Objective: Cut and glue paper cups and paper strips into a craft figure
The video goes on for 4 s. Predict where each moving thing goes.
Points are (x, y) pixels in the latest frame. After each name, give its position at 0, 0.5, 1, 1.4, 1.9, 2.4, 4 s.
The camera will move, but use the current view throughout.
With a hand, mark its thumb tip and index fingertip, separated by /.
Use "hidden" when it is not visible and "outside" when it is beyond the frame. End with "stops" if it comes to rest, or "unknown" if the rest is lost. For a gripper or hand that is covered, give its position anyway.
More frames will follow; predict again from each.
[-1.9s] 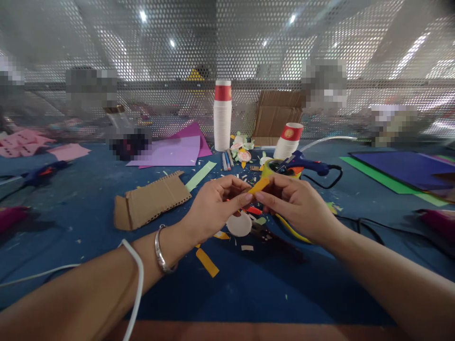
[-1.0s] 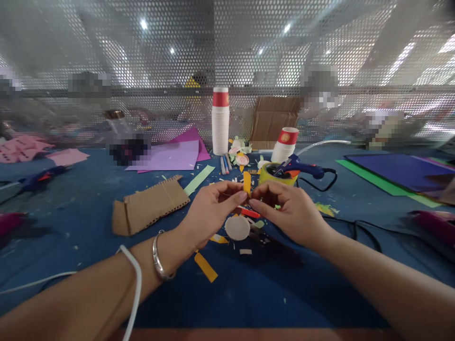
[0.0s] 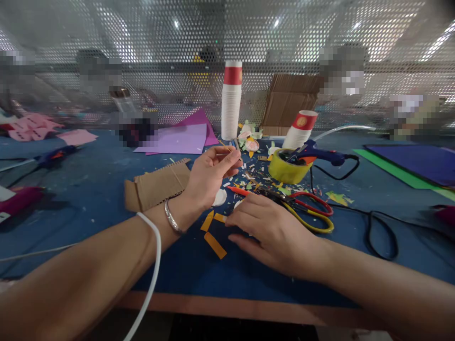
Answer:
yellow paper strip with cardboard tab: (232, 149) (235, 145) (230, 155) (230, 155) (230, 155) (232, 158) (228, 160)
pointed yellow paper strip: (221, 218) (219, 217) (235, 207) (253, 204) stops
blue hot glue gun: (318, 153) (318, 153) (318, 153) (318, 153) (318, 153) (313, 150) (303, 150)
left hand: (244, 150)/(235, 152) (244, 150)/(236, 153) (249, 160)/(246, 156) (247, 160)/(244, 157) (248, 160)/(244, 156) (250, 165)/(246, 158) (248, 167)/(241, 155)
right hand: (230, 236)/(226, 231) (230, 220)/(228, 221) (245, 203)/(237, 209) (261, 201)/(254, 204) (285, 168)/(280, 169) (316, 152)/(318, 158) (296, 169)/(315, 182)

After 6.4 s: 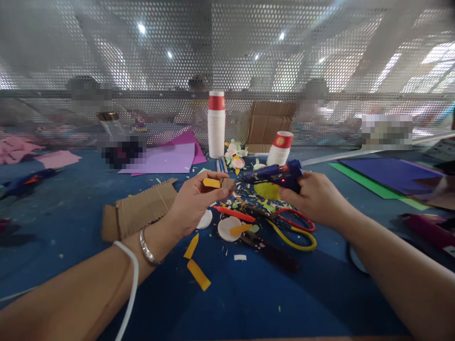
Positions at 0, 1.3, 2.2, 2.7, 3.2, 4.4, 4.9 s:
yellow paper strip with cardboard tab: (213, 183) (217, 185) (223, 190) (222, 190) (219, 194) (225, 203) (225, 205)
pointed yellow paper strip: (240, 229) (238, 228) (252, 198) (252, 200) (245, 203) (250, 207) hidden
left hand: (233, 191)/(227, 178) (235, 191)/(229, 181) (242, 200)/(237, 188) (245, 200)/(238, 190) (247, 203)/(233, 191) (252, 215)/(239, 202) (245, 211)/(243, 208)

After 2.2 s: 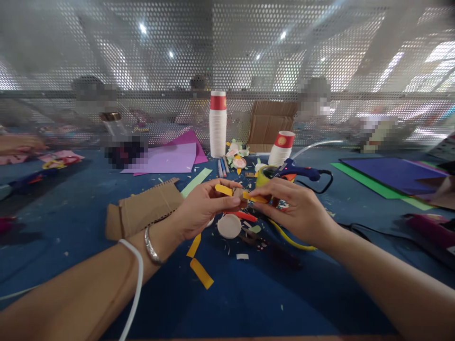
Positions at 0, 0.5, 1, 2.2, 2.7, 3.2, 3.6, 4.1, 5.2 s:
yellow paper strip with cardboard tab: (225, 190) (224, 190) (221, 194) (227, 203) (228, 205) (236, 198) (239, 197) (235, 195) (226, 222)
pointed yellow paper strip: (255, 198) (254, 200) (247, 203) (252, 207) hidden hidden hidden (268, 206) (255, 220)
white paper cup bottom: (229, 225) (229, 225) (229, 225) (229, 225) (229, 225) (229, 225) (230, 228) (229, 204) (237, 232)
left hand: (244, 200)/(239, 188) (247, 199)/(240, 190) (249, 203)/(235, 191) (254, 215)/(240, 202) (247, 211)/(245, 208) (232, 211)/(234, 204) (234, 218)/(237, 219) (227, 196)/(226, 193) (246, 212)/(245, 214)
right hand: (256, 203)/(250, 198) (258, 204)/(247, 201) (252, 207)/(244, 197) (250, 211)/(252, 212) (248, 212)/(247, 211) (251, 208)/(253, 205) (251, 206)/(253, 202) (251, 207)/(253, 199) (247, 225)/(241, 216)

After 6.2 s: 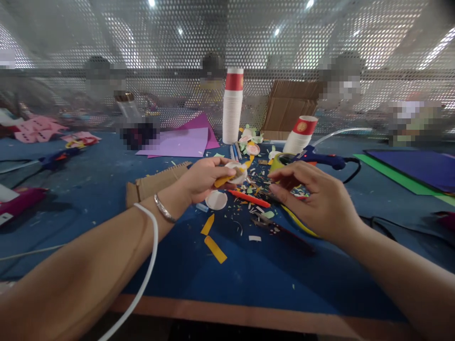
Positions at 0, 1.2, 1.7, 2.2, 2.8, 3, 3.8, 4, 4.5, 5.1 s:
yellow paper strip with cardboard tab: (224, 180) (218, 174) (222, 181) (234, 191) (237, 200) (237, 200) (241, 191) stops
pointed yellow paper strip: (247, 165) (236, 156) (242, 166) hidden hidden hidden hidden hidden hidden hidden
white paper cup bottom: (237, 172) (228, 166) (235, 174) (240, 184) (243, 194) (242, 194) hidden hidden hidden hidden
white paper cup bottom: (216, 200) (232, 214) (236, 220) (253, 188) (252, 193) (252, 193) (259, 188) (259, 188) stops
left hand: (237, 173)/(237, 167) (228, 163)/(227, 158) (234, 172)/(235, 165) (241, 169)/(249, 176) (248, 173)/(258, 186) (250, 175)/(258, 186) (262, 209)/(267, 188) (265, 206)/(269, 186) (265, 209)/(270, 184) (259, 203)/(273, 180)
right hand: (272, 187)/(268, 182) (246, 207)/(248, 212) (241, 234)/(228, 214) (252, 197)/(248, 178) (252, 201)/(250, 186) (253, 202)/(250, 185) (256, 196)/(253, 184) (257, 195)/(253, 183) stops

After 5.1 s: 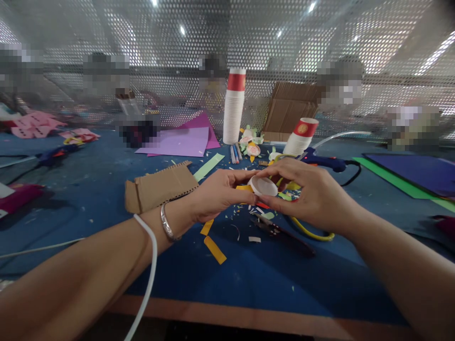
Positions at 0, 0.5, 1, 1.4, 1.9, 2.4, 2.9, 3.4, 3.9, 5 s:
yellow paper strip with cardboard tab: (244, 189) hidden hidden hidden (246, 186) (248, 190) (247, 189) (242, 184) (237, 178) (240, 177)
white paper cup bottom: hidden (248, 186) (250, 187) (249, 184) (251, 183) (253, 187) (252, 185) (249, 183) (247, 179) (246, 175)
white paper cup bottom: (264, 187) (260, 189) (260, 191) (259, 190) (261, 188) (262, 193) (262, 192) (257, 189) (255, 187) (255, 184)
left hand: (261, 203)/(275, 180) (255, 202)/(267, 184) (259, 203)/(270, 188) (260, 199)/(266, 177) (262, 200)/(264, 181) (261, 205)/(262, 184) (261, 205)/(261, 178) (257, 198)/(250, 170) (251, 193)/(247, 169) (257, 187)/(245, 168)

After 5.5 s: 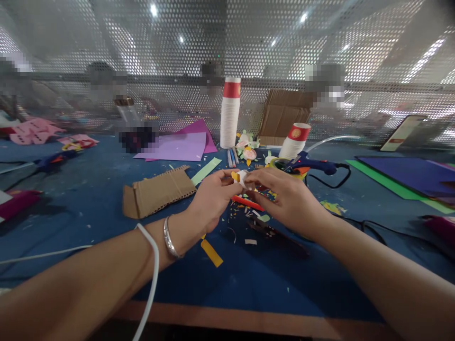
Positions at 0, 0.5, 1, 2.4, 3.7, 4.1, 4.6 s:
yellow paper strip with cardboard tab: (235, 177) (239, 174) (241, 174) (245, 177) hidden hidden hidden
white paper cup bottom: (240, 177) (240, 178) (240, 178) (243, 182) (243, 188) stops
left hand: (248, 188)/(244, 173) (250, 187)/(249, 178) (245, 187)/(246, 175) (250, 192)/(252, 187) (252, 199)/(252, 196) (253, 197)/(257, 193) (254, 203)/(257, 197)
right hand: (254, 190)/(246, 188) (252, 189)/(248, 187) (252, 192)/(249, 192) (254, 199)/(255, 201) (256, 206)/(252, 205) (256, 203)/(252, 203) (258, 208)/(253, 205)

